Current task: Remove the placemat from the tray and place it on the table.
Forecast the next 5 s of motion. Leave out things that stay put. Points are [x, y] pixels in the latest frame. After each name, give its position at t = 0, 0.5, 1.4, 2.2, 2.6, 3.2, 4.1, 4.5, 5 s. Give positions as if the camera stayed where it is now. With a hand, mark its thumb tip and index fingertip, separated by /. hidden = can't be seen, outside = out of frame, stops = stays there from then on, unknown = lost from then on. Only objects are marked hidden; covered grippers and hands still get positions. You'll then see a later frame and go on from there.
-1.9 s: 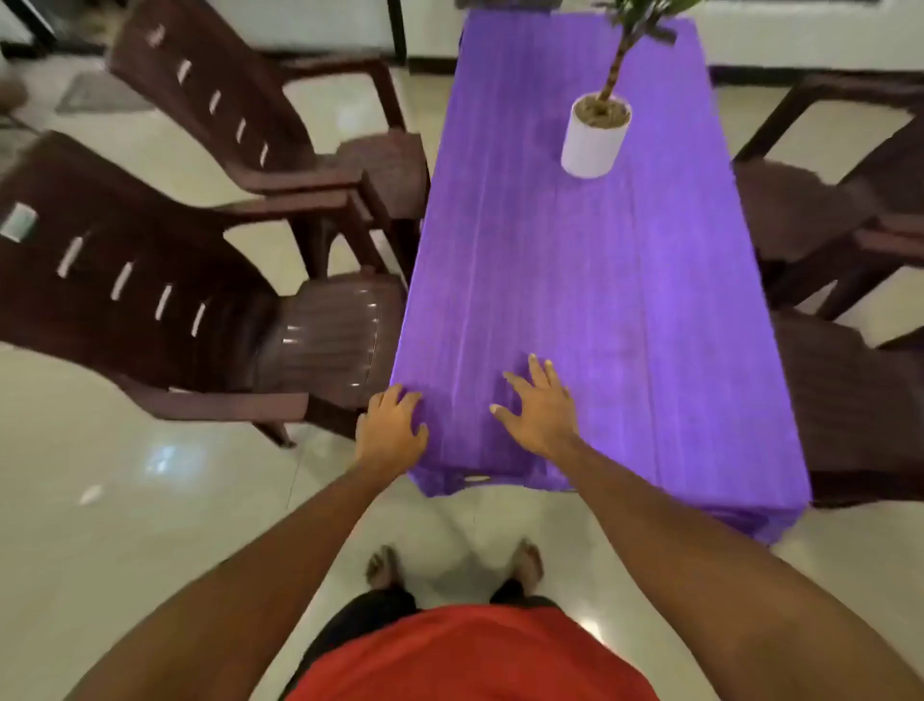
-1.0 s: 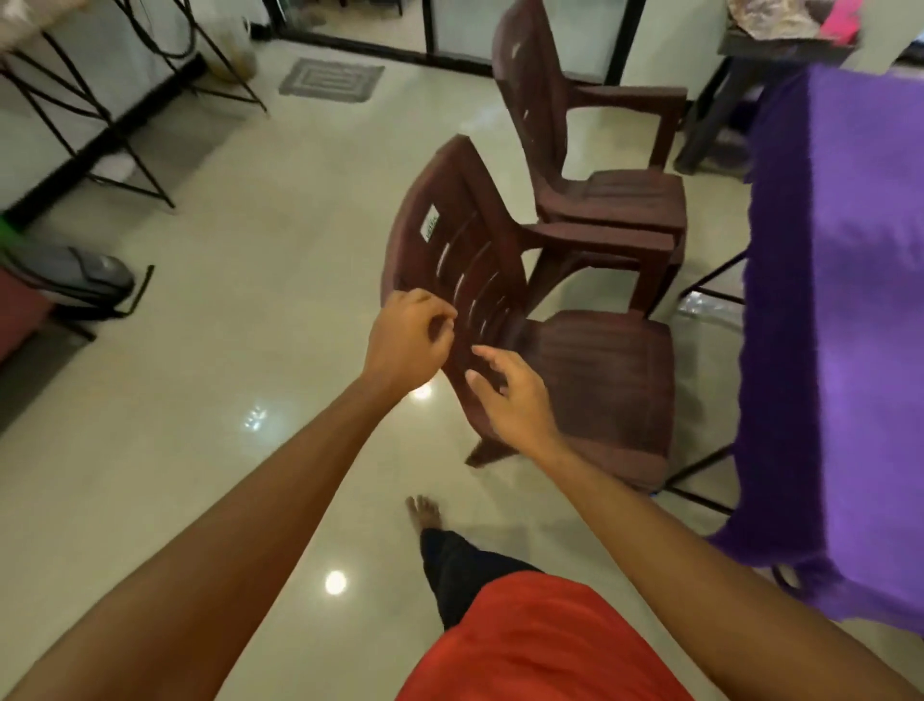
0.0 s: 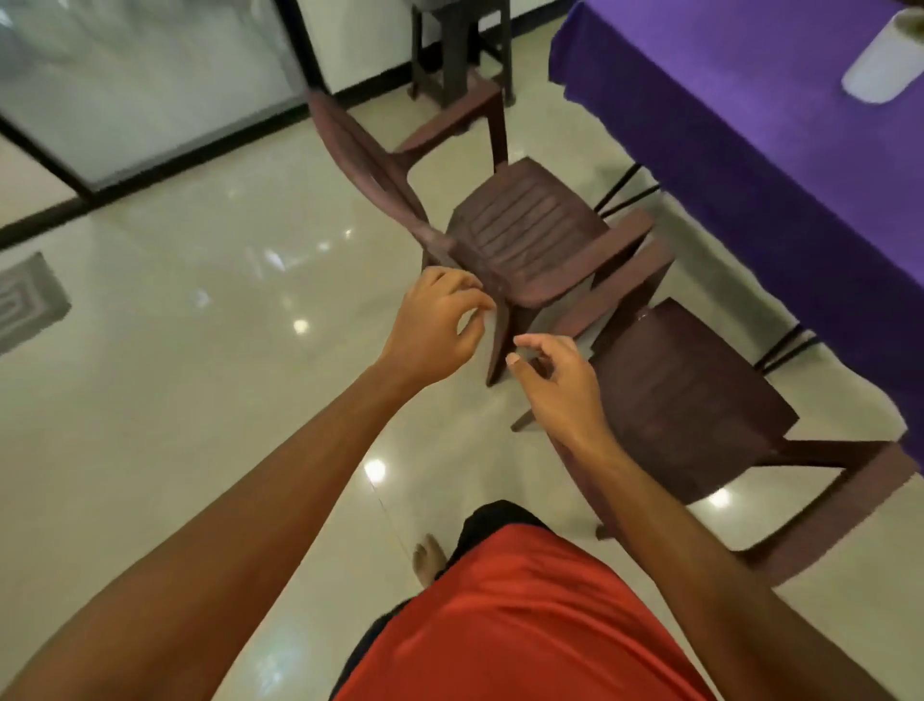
floral placemat: outside outside outside outside outside [429, 1] outside outside outside
left hand: [479, 315]/[485, 310] [351, 151]/[354, 159] outside outside outside outside outside outside outside
right hand: [511, 358]/[513, 343] [381, 177]/[403, 192] outside/[378, 14] outside outside outside outside outside outside

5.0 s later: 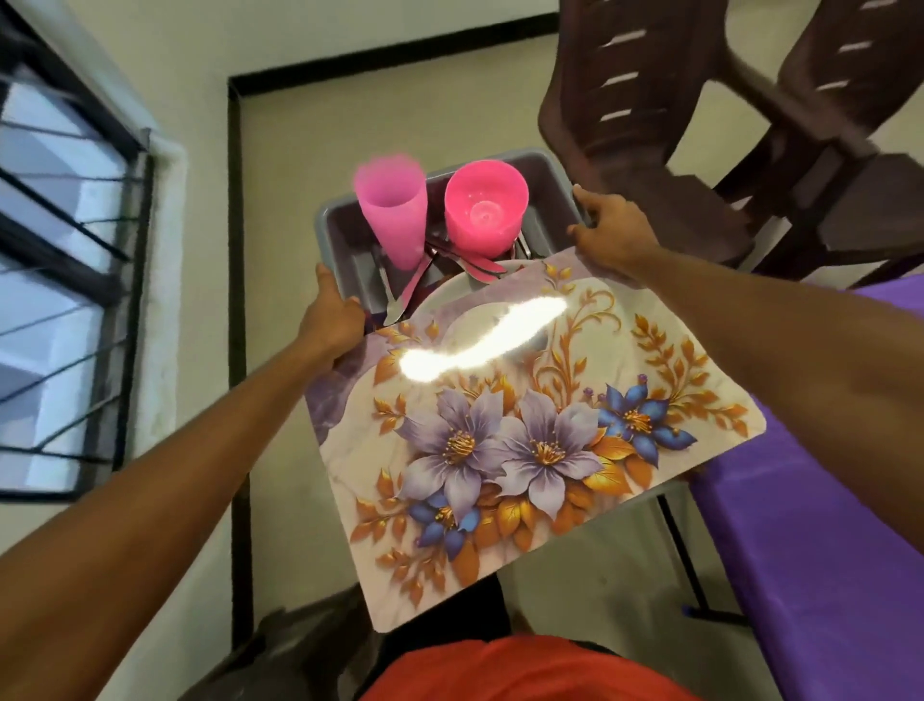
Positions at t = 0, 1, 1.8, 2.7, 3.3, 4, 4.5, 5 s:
gray plastic tray of dishes: [484, 340] [696, 191] [656, 192] stops
floral placemat: [520, 419] [730, 166] [693, 170] [704, 185] [702, 204] [708, 204] [727, 201] [894, 215]
left hand: [360, 295]/[329, 260] [625, 132]/[597, 105] [602, 177]/[578, 162] [606, 178]/[597, 164] [634, 230]/[636, 220] [638, 223]/[648, 216] [642, 200]/[646, 201] [753, 194]/[761, 197]
right hand: [572, 226]/[578, 186] [785, 99]/[797, 73] [712, 132]/[715, 132] [723, 162]/[734, 157] [701, 250]/[702, 259] [685, 268]/[691, 271] [729, 265]/[735, 259] [894, 290]/[910, 292]

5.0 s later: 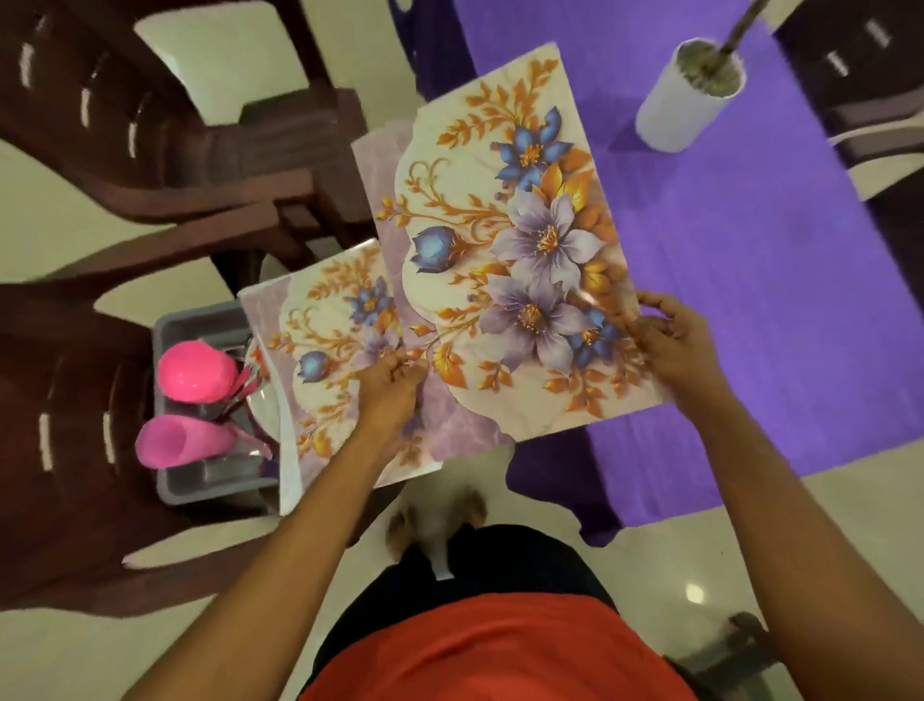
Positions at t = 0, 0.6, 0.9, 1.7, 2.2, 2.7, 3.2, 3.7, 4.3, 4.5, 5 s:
floral placemat: [508, 260] [666, 321] [661, 320] [655, 320] stops
floral placemat: [339, 369] [339, 369] [339, 369] [339, 369] [339, 369] [339, 369] [348, 364] [363, 345] [536, 266] [661, 279] [790, 310]
left hand: [420, 363]/[427, 356] [617, 392]/[605, 381] [622, 397]/[593, 370] [614, 413]/[588, 377] [617, 416]/[589, 385] [484, 422]/[487, 405] [317, 494]/[295, 494] [322, 479]/[292, 476] [442, 323]/[445, 321] [580, 324]/[584, 315] [757, 317]/[774, 309]
right hand: [625, 312]/[625, 299] [780, 363]/[766, 355] [768, 364]/[764, 355] [763, 370]/[765, 353] [764, 369]/[764, 353] [606, 402]/[597, 392] [420, 406]/[435, 395] [445, 363]/[440, 358] [686, 284]/[680, 271] [839, 315]/[827, 301] outside/[919, 332]

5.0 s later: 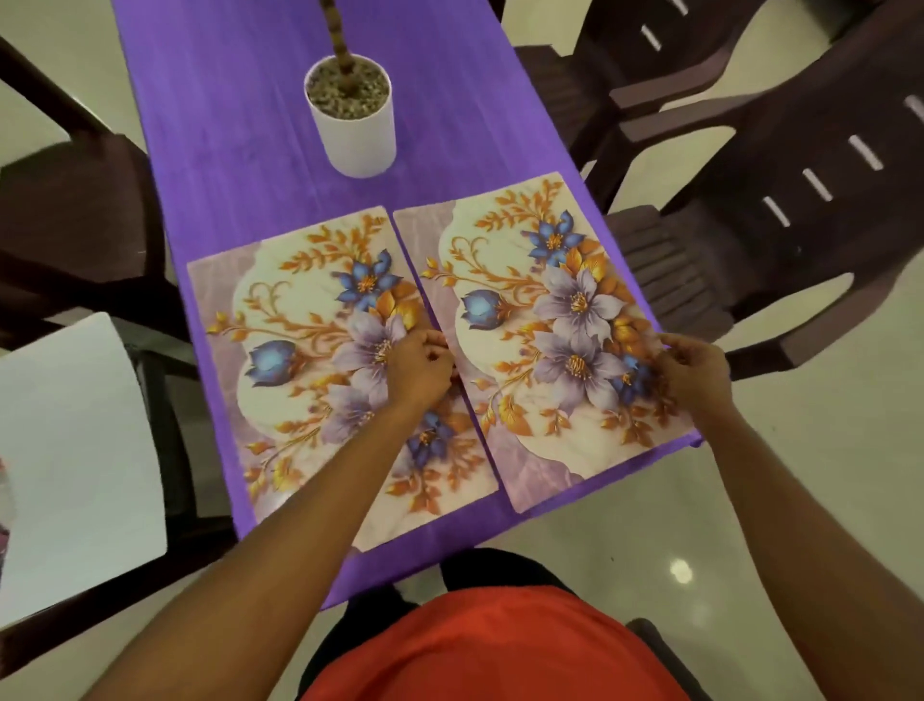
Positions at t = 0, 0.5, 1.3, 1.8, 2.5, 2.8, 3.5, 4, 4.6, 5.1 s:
floral placemat: [537, 330] [533, 322] [523, 319] [565, 291] stops
floral placemat: [72, 463] [72, 463] [72, 463] [72, 463] [72, 463] [76, 451] [62, 452] [55, 451] outside outside
left hand: [443, 357]/[449, 349] [463, 340]/[446, 322] [510, 374]/[488, 313] [460, 367]/[450, 341] [56, 585]/[43, 562] [64, 588]/[58, 557] [83, 575]/[79, 547] [102, 582]/[97, 546] outside/[8, 516] outside
right hand: [650, 344]/[648, 343] [661, 334]/[661, 334] [653, 342]/[662, 331] [585, 356]/[582, 345] [114, 548]/[133, 518] [134, 531]/[173, 501] [133, 512]/[129, 504] [125, 506]/[119, 516] [36, 521]/[42, 495] outside

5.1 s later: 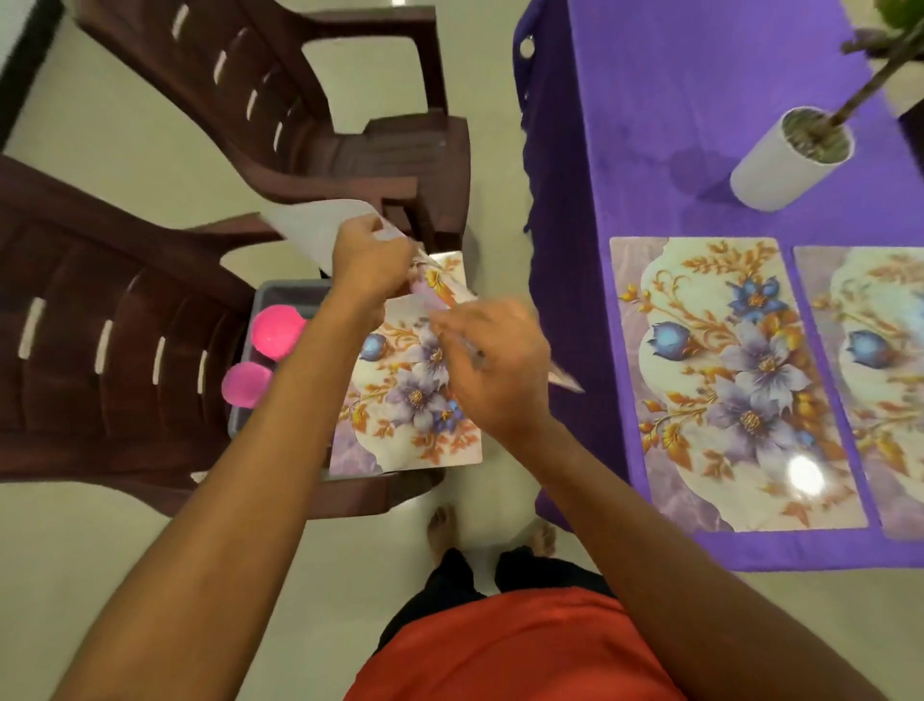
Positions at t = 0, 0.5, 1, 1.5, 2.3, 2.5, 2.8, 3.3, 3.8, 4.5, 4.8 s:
floral placemat: [411, 275] [527, 153] [607, 97] [640, 81] [650, 45] [651, 42] [648, 37] [648, 36] [648, 46] stops
left hand: [415, 247]/[399, 231] [488, 172]/[483, 125] [551, 103]/[549, 82] [599, 91]/[594, 96] [627, 105]/[607, 68] [629, 103]/[607, 70] [627, 100]/[607, 66] [628, 100]/[606, 67] [615, 108]/[602, 86] [459, 349]/[441, 348] [369, 456]/[352, 448]
right hand: [438, 327]/[443, 311] [679, 257]/[669, 259] [718, 143]/[714, 145] [680, 147]/[692, 143] [668, 117]/[686, 106] [669, 113]/[689, 94] [669, 109]/[688, 88] [669, 107]/[687, 89] [664, 124]/[683, 110] [519, 292]/[511, 288] [461, 384]/[467, 364]

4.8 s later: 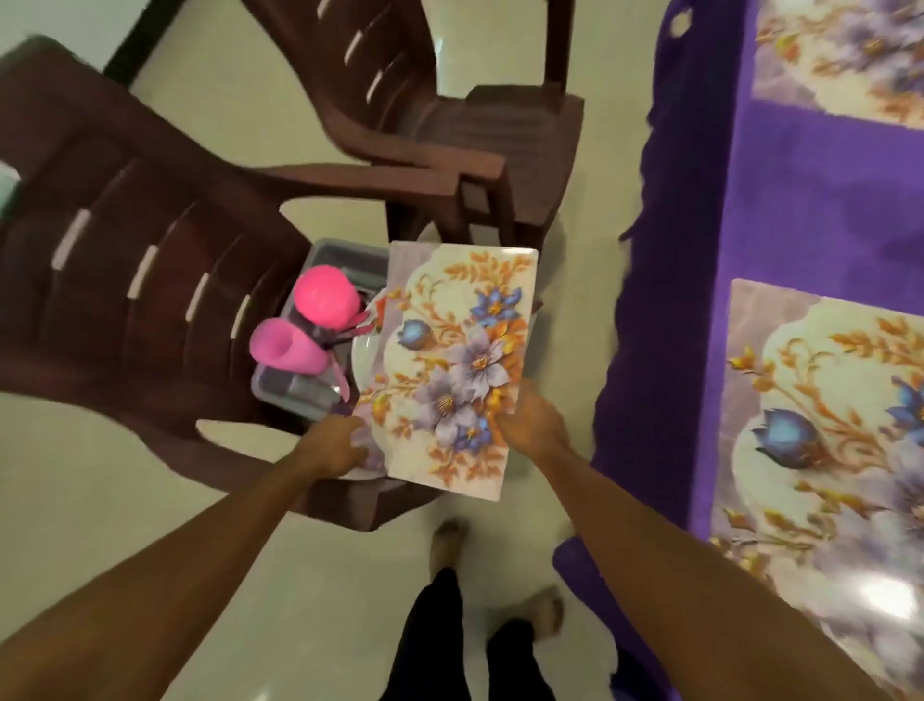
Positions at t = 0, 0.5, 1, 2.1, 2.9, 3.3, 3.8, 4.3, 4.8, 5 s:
floral placemat: [448, 364] [473, 370] [506, 320] [896, 455] [898, 138] [864, 91] [857, 82] [849, 82] stops
left hand: [372, 459]/[359, 442] [363, 441]/[360, 425] [393, 430]/[392, 430] outside outside outside outside outside outside outside
right hand: [494, 408]/[508, 386] [502, 402]/[508, 417] [593, 367]/[584, 361] outside outside outside outside outside outside outside

